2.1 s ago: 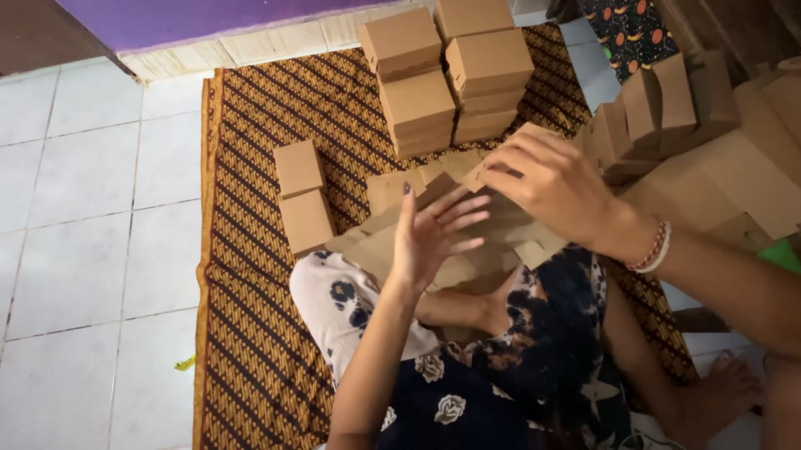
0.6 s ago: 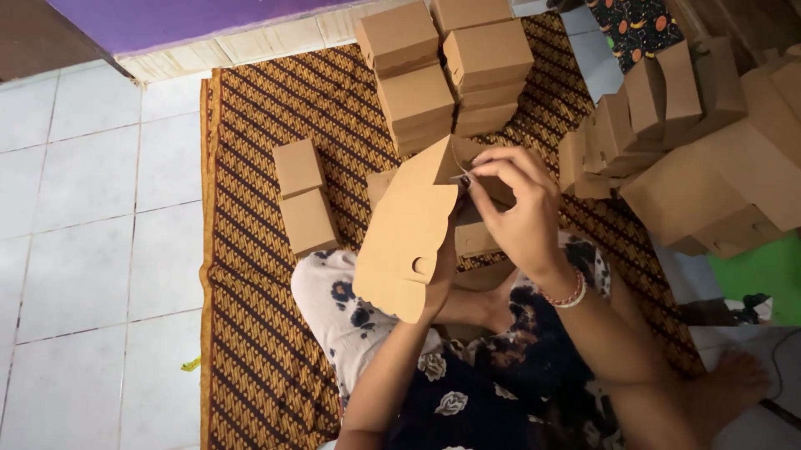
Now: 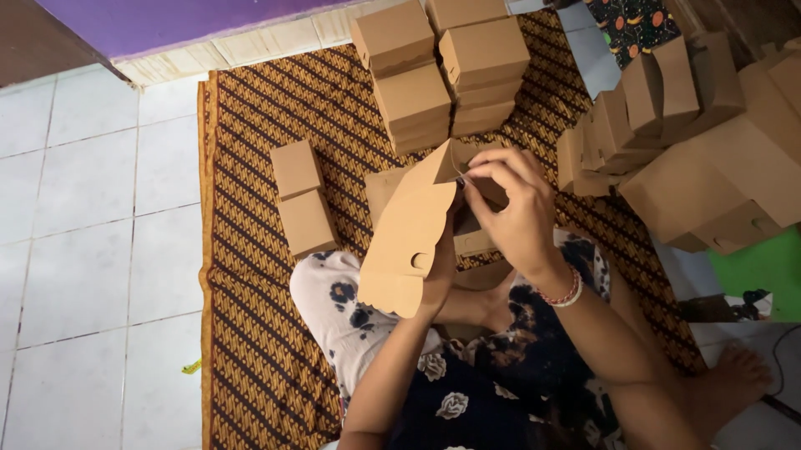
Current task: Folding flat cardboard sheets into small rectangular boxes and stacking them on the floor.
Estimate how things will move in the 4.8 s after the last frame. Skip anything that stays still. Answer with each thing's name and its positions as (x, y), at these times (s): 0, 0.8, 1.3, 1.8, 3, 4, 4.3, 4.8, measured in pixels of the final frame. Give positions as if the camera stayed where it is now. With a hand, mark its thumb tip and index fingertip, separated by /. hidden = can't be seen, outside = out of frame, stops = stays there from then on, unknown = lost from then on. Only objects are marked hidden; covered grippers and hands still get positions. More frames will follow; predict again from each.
brown cardboard folding box: (422, 225) (419, 226) (414, 224) (421, 207) (431, 195) (442, 186) (433, 183) (428, 174)
left hand: (449, 209)/(447, 191) (457, 212)/(455, 197) (444, 212)/(445, 192) (436, 198)/(439, 188) (354, 205)/(378, 196) (410, 203)/(423, 199) (387, 201)/(401, 198) (387, 192)/(401, 188)
right hand: (465, 180)/(468, 180) (458, 188)/(460, 185) (458, 186)/(459, 187) (448, 206)/(445, 199) (509, 148)/(503, 135) (494, 159)/(504, 136) (495, 162)/(494, 151) (470, 186)/(468, 186)

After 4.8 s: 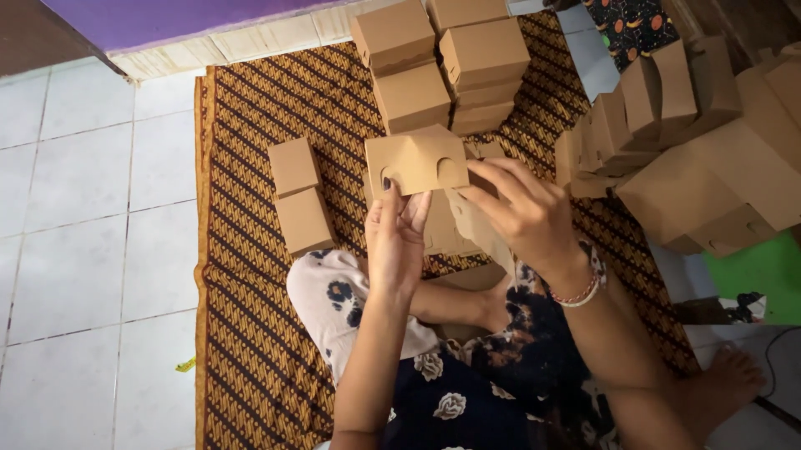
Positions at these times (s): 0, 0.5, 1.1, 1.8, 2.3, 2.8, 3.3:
left hand: (386, 190)/(401, 187) (395, 192)/(409, 193) (451, 207)/(420, 180) (460, 207)/(433, 181) (450, 198)/(454, 187) (449, 201)/(459, 197) (456, 200)/(459, 191)

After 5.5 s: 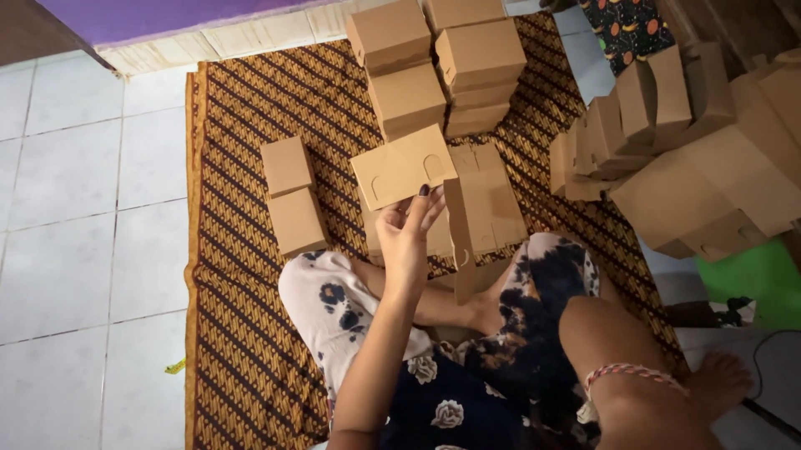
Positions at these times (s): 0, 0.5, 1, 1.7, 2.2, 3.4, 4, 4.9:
brown cardboard folding box: (411, 172) (411, 172) (411, 171) (360, 173) (362, 181) (417, 197) (410, 226) (401, 231)
left hand: (425, 194)/(422, 180) (426, 193)/(422, 179) (426, 193)/(421, 177) (394, 192)/(381, 173) (384, 192)/(373, 179) (462, 222)/(462, 227) (449, 201)/(454, 202) (443, 203)/(445, 194)

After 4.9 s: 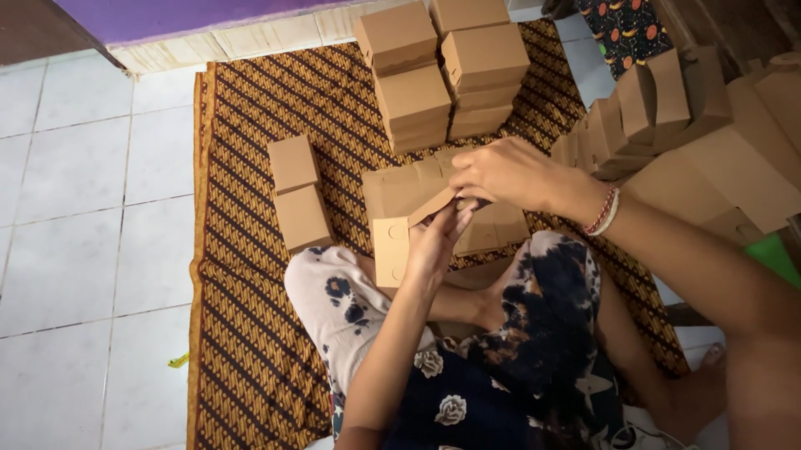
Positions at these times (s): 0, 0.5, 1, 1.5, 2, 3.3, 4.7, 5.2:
brown cardboard folding box: (411, 231) (411, 226) (412, 225) (412, 225) (410, 223) (407, 213) (435, 211) (440, 215)
left hand: (453, 204)/(455, 195) (458, 208)/(453, 198) (461, 208)/(456, 201) (464, 208)/(458, 211) (460, 208)/(457, 210) (398, 212)/(395, 205) (333, 214)/(365, 195) (420, 201)/(437, 211)
right hand: (463, 188)/(458, 184) (462, 186)/(463, 185) (464, 192)/(466, 178) (470, 191)/(466, 182) (469, 184)/(466, 184) (521, 153)/(515, 121) (481, 171)/(479, 170) (465, 184)/(463, 186)

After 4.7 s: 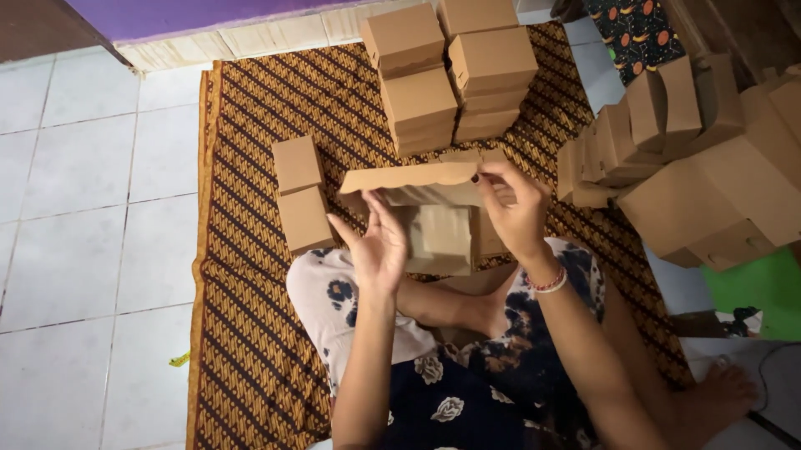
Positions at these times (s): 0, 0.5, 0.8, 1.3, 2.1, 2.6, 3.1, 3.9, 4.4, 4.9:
left hand: (331, 213)/(363, 195) (418, 202)/(434, 213) (424, 202)/(432, 212) (436, 202)/(429, 199) (448, 206)/(442, 189) (449, 207)/(436, 185) (444, 208)/(440, 186) (443, 208)/(439, 187) (446, 206)/(441, 184) (459, 205)/(449, 180)
right hand: (478, 173)/(476, 172) (462, 186)/(460, 188) (459, 190)/(458, 190) (471, 184)/(469, 185) (470, 185)/(471, 185) (466, 188)/(467, 188) (465, 189)/(466, 187) (466, 191)/(463, 187) (461, 190)/(462, 187) (464, 191)/(467, 192)

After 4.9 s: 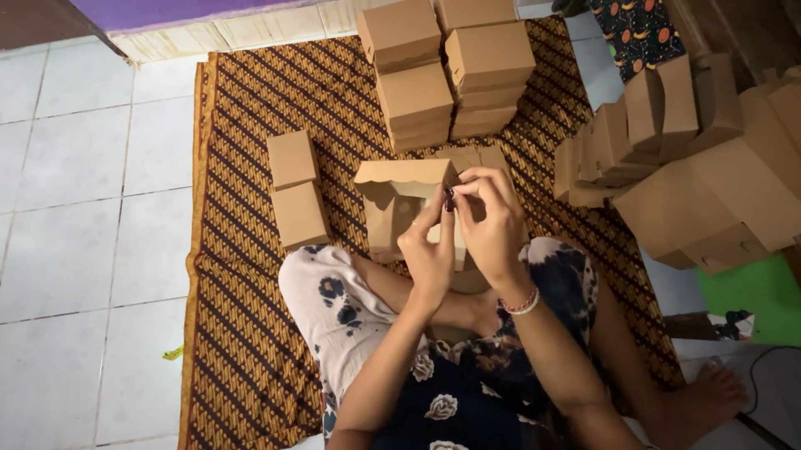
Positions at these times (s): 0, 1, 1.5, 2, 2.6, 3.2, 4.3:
brown cardboard folding box: (413, 202) (440, 211) (432, 186) (438, 189) (430, 190) (417, 203) (394, 200)
left hand: (449, 204)/(440, 179) (413, 202)/(423, 182) (332, 219)/(343, 186) (349, 232)/(386, 213) (353, 218)/(393, 204) (359, 208)/(384, 195) (348, 211)/(369, 191)
right hand: (456, 191)/(458, 191) (491, 183)/(495, 142) (512, 173)/(523, 146) (514, 176)/(517, 137) (516, 184)/(509, 146) (488, 207)/(475, 176) (440, 242)/(435, 200)

